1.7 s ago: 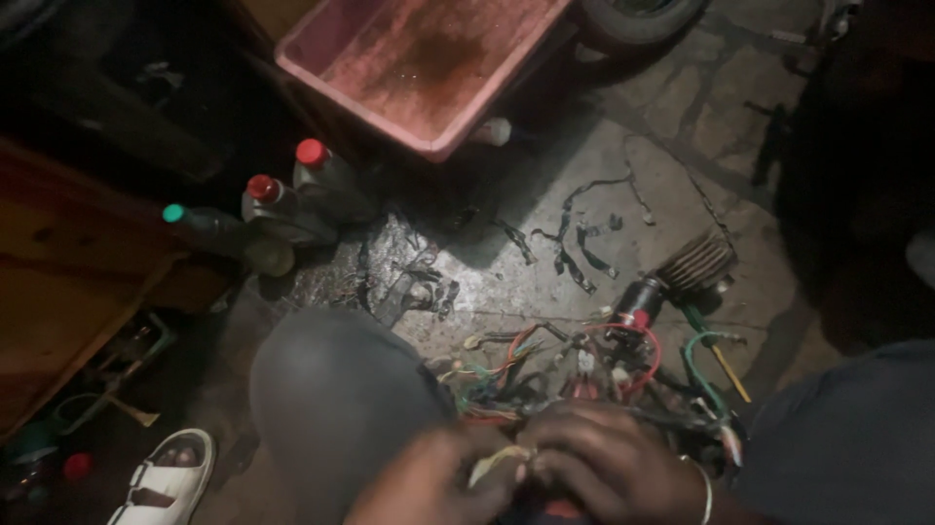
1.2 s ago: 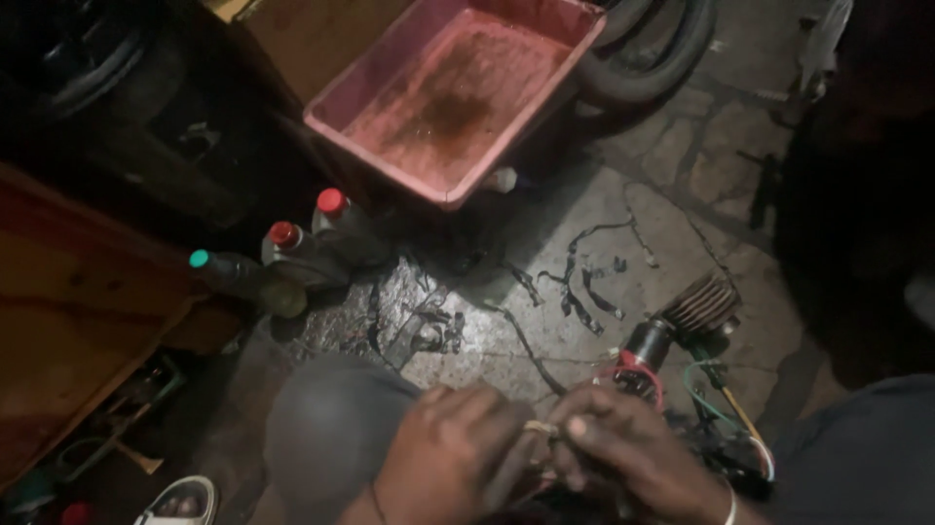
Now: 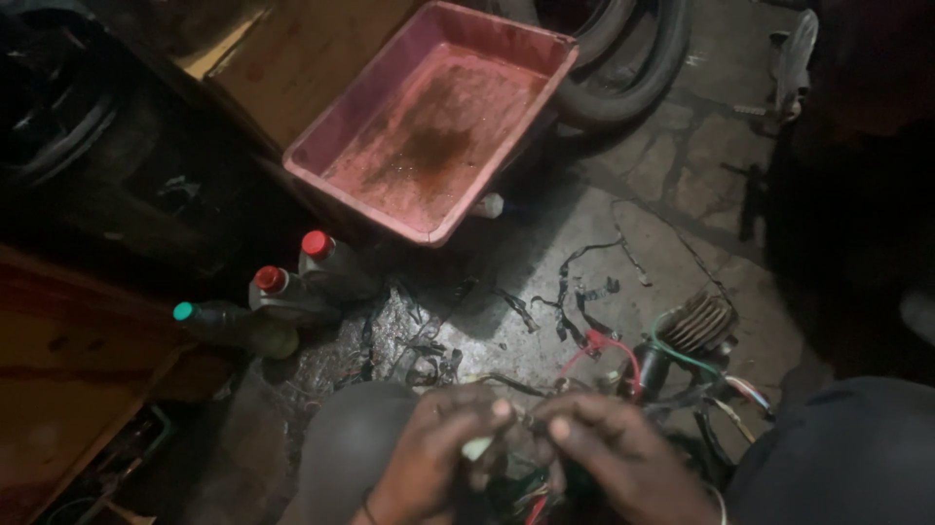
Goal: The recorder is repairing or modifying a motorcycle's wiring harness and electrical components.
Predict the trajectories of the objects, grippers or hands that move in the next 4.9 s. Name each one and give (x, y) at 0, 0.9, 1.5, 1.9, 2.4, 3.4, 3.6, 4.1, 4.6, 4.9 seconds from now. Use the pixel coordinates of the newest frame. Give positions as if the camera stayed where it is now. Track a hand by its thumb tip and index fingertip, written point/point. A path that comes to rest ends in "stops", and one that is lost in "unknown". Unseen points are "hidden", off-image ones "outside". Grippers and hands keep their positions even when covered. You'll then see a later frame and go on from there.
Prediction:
motorcycle wiring harness with colored wires and white connectors: (570, 430) (581, 412) (608, 413) (609, 425) (596, 426) (584, 443) (585, 441) (569, 448) (548, 466) (545, 478)
left hand: (499, 412)/(508, 436) (549, 397)/(547, 400) (537, 415)/(540, 410) (527, 426)/(531, 421) (518, 438)/(517, 433) (527, 448)/(543, 452) (535, 462)/(530, 437) (534, 434)/(522, 403) (508, 365)/(510, 372) (503, 363)/(503, 372)
right hand: (552, 429)/(537, 443) (569, 414)/(556, 401) (566, 426)/(571, 410) (570, 442)/(573, 423) (549, 469)/(543, 444) (553, 460)/(540, 447) (560, 448)/(546, 443) (556, 443)/(543, 442) (557, 498)/(557, 465) (554, 496)/(555, 463)

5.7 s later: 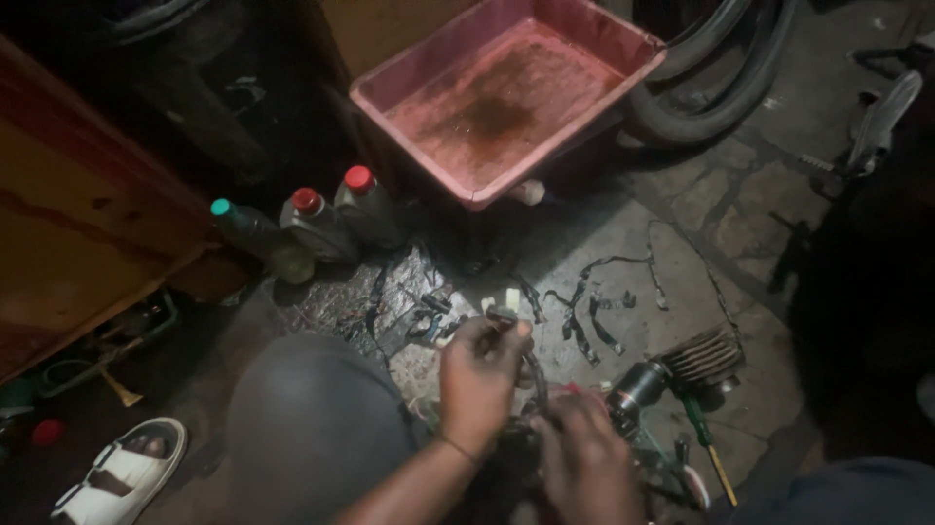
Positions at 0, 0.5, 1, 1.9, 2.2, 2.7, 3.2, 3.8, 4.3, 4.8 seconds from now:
motorcycle wiring harness with colored wires and white connectors: (529, 420) (561, 431) (566, 449) (563, 458) (562, 458) (558, 440) (560, 459) (559, 441) (549, 432) (553, 420)
left hand: (525, 329)/(521, 332) (578, 426)/(578, 412) (570, 470)/(558, 444) (568, 466)/(562, 402) (560, 468)/(546, 408) (555, 471)/(553, 424) (561, 451)/(557, 418) (560, 449)/(548, 427) (545, 432)/(543, 387) (552, 426)/(552, 383)
right hand: (541, 424)/(556, 404) (592, 408)/(591, 393) (589, 424)/(586, 408) (601, 441)/(612, 438) (623, 468)/(618, 469) (593, 435)/(570, 409) (599, 430)/(597, 411) (641, 378)/(645, 375) (575, 386)/(573, 401) (581, 384)/(576, 390)

